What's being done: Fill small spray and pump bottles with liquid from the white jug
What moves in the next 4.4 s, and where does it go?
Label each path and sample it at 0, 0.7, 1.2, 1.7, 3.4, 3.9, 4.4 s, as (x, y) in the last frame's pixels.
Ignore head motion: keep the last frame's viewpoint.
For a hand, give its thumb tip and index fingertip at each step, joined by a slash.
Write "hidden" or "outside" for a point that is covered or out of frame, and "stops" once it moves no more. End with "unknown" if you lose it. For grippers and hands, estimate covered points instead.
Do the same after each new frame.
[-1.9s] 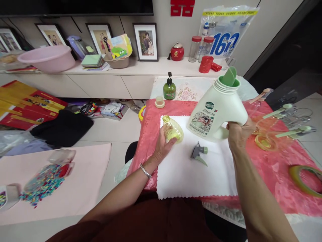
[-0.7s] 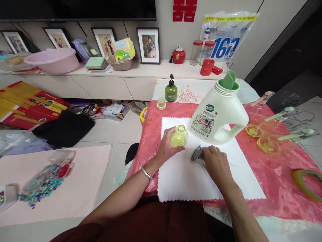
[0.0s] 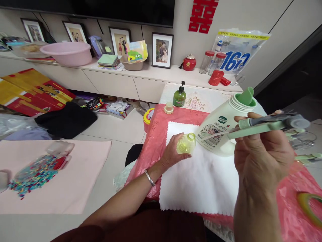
grey trigger spray head: (274, 124) (195, 130) (191, 131) (194, 130) (193, 132) hidden hidden
left hand: (192, 158)/(183, 134) (193, 156)/(184, 134) (190, 152)/(183, 136) stops
right hand: (245, 127)/(253, 115) (193, 135)/(192, 134) (191, 135)/(190, 136) (194, 138)/(188, 132) (193, 139)/(186, 134) unknown

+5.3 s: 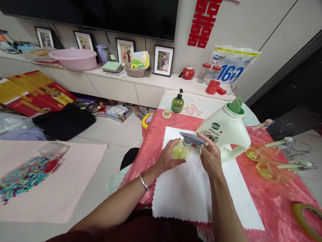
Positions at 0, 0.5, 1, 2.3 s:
ribbed yellow spray bottle: (181, 150) (180, 152) (180, 151) (279, 195)
grey trigger spray head: (193, 139) (189, 144) (186, 142) outside
left hand: (188, 162)/(181, 140) (188, 165)/(182, 139) (187, 165)/(181, 137) (180, 153)/(179, 142)
right hand: (197, 145)/(196, 135) (185, 149)/(189, 130) (186, 145)/(192, 129) (317, 196)/outside

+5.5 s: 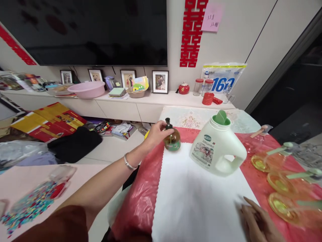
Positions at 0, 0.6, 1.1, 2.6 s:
round green pump bottle: (172, 140) (176, 180) stops
black pump head: (168, 124) (180, 171) (180, 171) (227, 171)
left hand: (173, 131)/(170, 128) (186, 184)/(182, 169) (185, 186)/(179, 166) (188, 192)/(179, 166)

